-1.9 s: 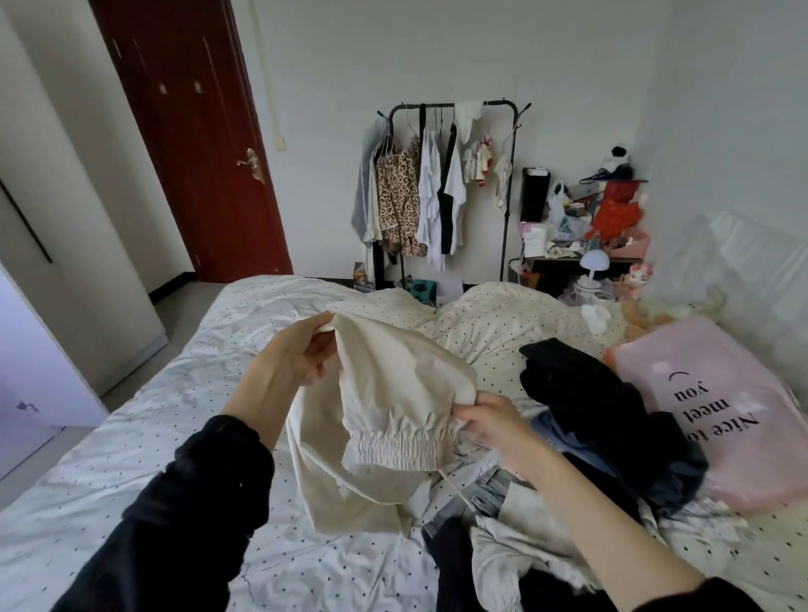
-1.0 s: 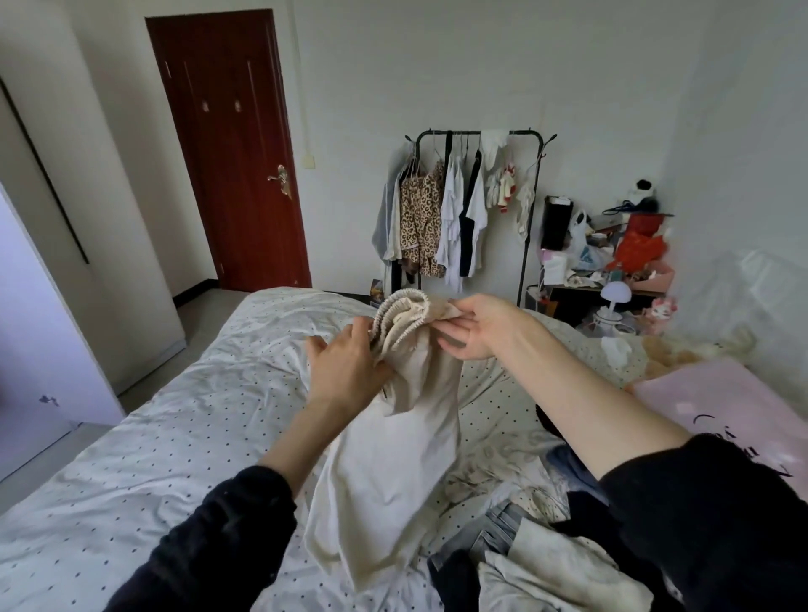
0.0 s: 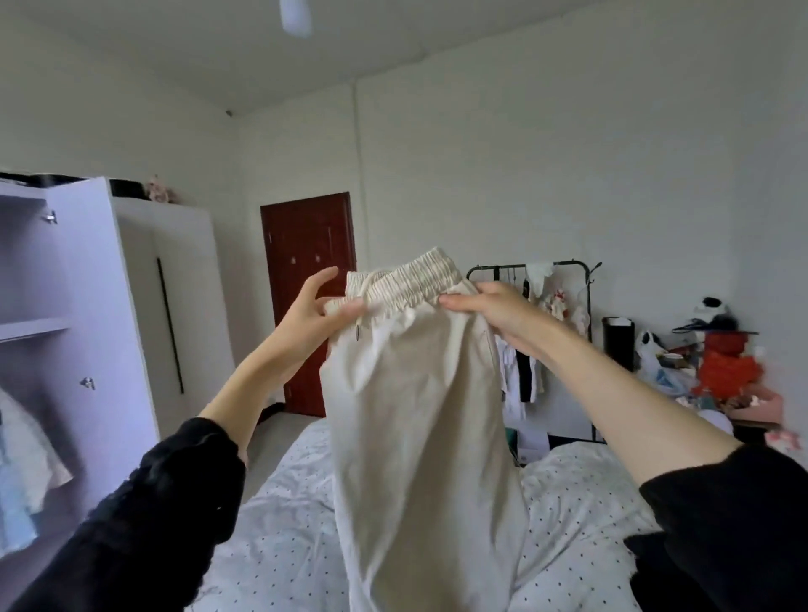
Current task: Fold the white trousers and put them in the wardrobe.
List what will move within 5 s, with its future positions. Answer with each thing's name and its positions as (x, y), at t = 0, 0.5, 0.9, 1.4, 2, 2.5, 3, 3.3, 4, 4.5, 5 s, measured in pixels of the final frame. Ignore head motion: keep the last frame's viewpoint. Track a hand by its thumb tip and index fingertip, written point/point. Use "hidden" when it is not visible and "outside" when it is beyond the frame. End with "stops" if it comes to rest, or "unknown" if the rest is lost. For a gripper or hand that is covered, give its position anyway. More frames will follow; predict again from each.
white drawstring trousers: (423, 442) (410, 436) (369, 502) (237, 536) outside outside outside outside outside outside outside
left hand: (369, 301)/(344, 269) (321, 332)/(312, 318) (294, 378)/(294, 365) (164, 451)/(165, 459) (36, 600)/(38, 604) outside outside outside outside outside outside
right hand: (438, 305)/(437, 303) (401, 277)/(402, 288) (368, 337)/(374, 344) (229, 402)/(245, 409) outside outside outside outside outside outside outside

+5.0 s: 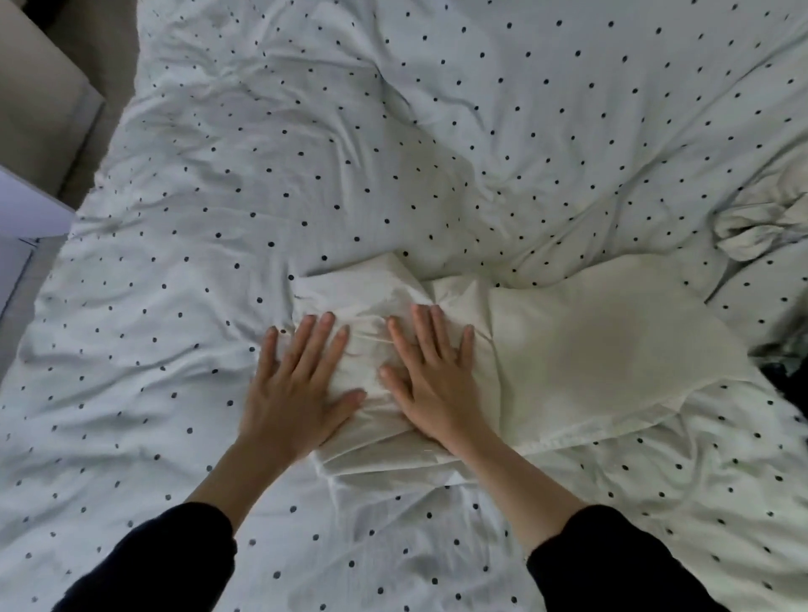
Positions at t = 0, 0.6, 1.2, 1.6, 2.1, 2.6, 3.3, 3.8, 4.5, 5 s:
white drawstring trousers: (473, 366) (482, 364) (552, 355) (619, 375) (605, 336) (605, 340) (618, 227) (511, 314) (161, 283) (193, 274)
left hand: (359, 390)/(338, 331) (362, 393)/(302, 353) (506, 363)/(510, 342) (573, 347)/(577, 318) (526, 370)/(485, 339) (562, 373)/(535, 367) (574, 221)/(565, 219) (606, 484)/(604, 434) (222, 390)/(223, 334) (146, 351)/(105, 311)
right hand: (383, 367)/(393, 318) (431, 405)/(435, 355) (543, 386)/(520, 355) (639, 358)/(635, 332) (658, 305)/(645, 295) (616, 391)/(623, 344) (678, 263)/(620, 252) (599, 361)/(568, 357) (281, 242)/(342, 204) (211, 324)/(204, 272)

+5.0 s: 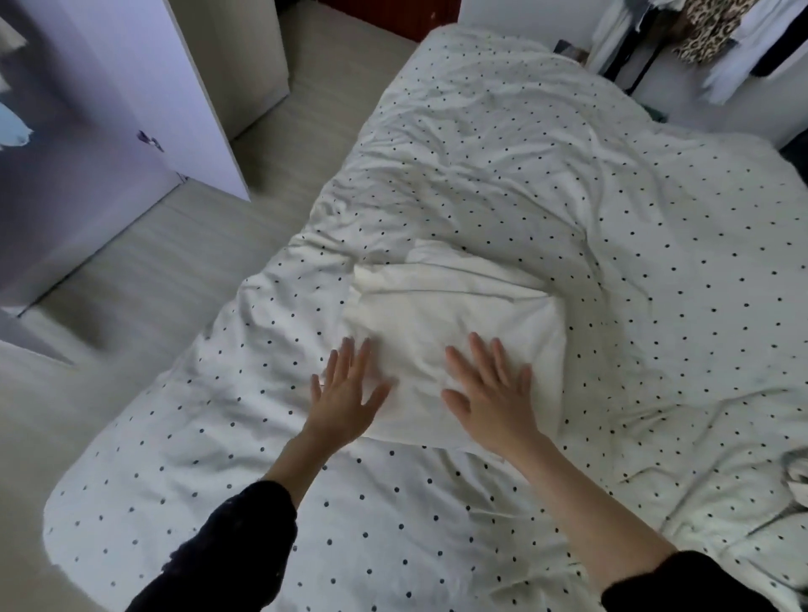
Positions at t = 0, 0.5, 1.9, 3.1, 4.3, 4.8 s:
white drawstring trousers: (448, 347) (458, 343) (456, 346) outside hidden outside
left hand: (388, 382)/(364, 336) (456, 342)/(385, 306) (398, 400)/(428, 365) outside unknown
right hand: (446, 387)/(449, 345) (467, 371)/(501, 297) (478, 410)/(469, 375) outside unknown

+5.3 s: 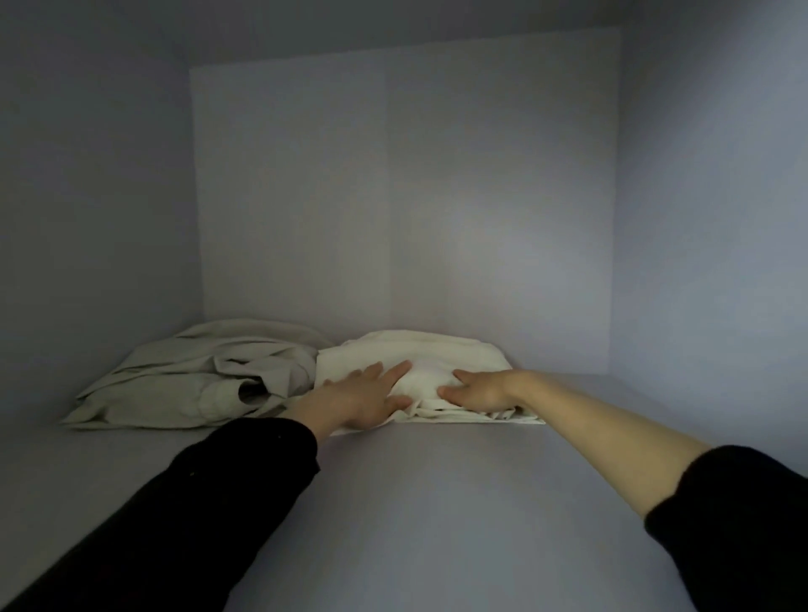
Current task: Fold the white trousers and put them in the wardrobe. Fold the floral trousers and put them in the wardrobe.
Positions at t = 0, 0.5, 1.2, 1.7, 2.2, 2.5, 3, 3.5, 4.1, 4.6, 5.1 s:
left hand: (408, 394)/(405, 358) (282, 392)/(293, 359) unknown
right hand: (436, 388)/(454, 369) (355, 375)/(361, 391) unknown

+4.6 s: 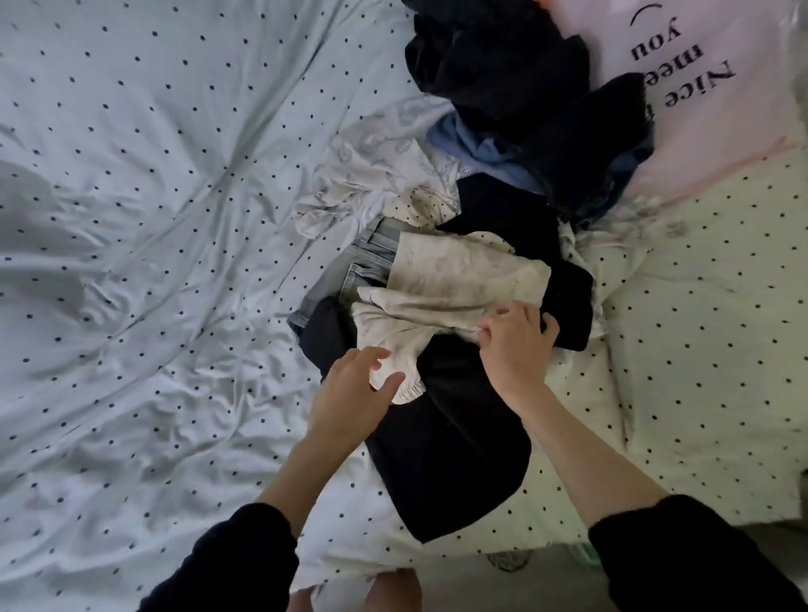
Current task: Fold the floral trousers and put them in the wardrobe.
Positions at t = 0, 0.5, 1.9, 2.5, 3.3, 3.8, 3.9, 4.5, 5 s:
cream floral trousers: (442, 297) (442, 295) hidden hidden hidden hidden hidden outside outside
left hand: (399, 368)/(387, 347) (394, 302)/(398, 302) unknown
right hand: (483, 326)/(484, 321) (451, 343)/(463, 315) unknown

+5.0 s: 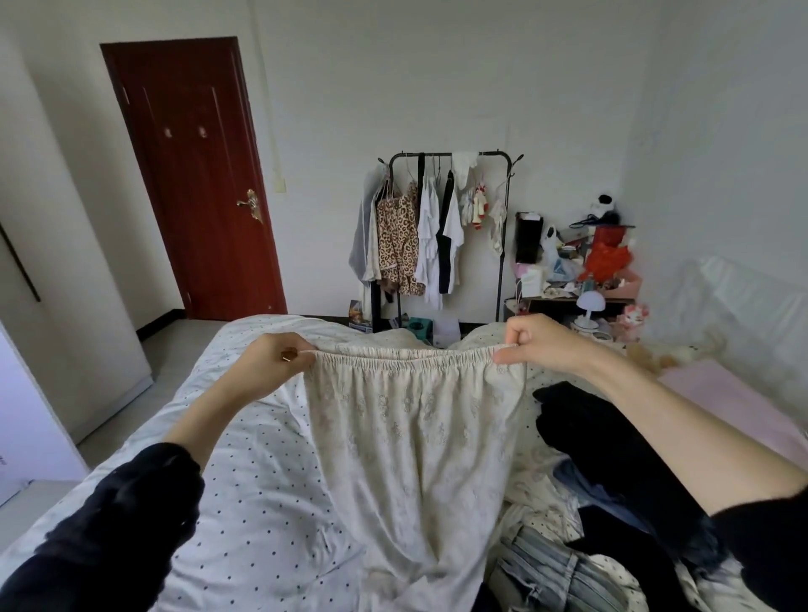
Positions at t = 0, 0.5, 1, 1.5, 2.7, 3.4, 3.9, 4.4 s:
cream floral trousers: (417, 467) (401, 372) (413, 195) (421, 370) (432, 462) (431, 417) (442, 270) (453, 128)
left hand: (312, 355)/(315, 360) (292, 212)/(304, 194) outside (336, 245)/(334, 253) (413, 349)/(431, 332) (420, 261)/(399, 283) (395, 28)/(372, 59) outside
right hand: (489, 359)/(512, 351) (496, 223)/(498, 215) outside (462, 255)/(465, 254) (449, 340)/(439, 334) (478, 294)/(463, 284) (494, 77)/(500, 57) outside

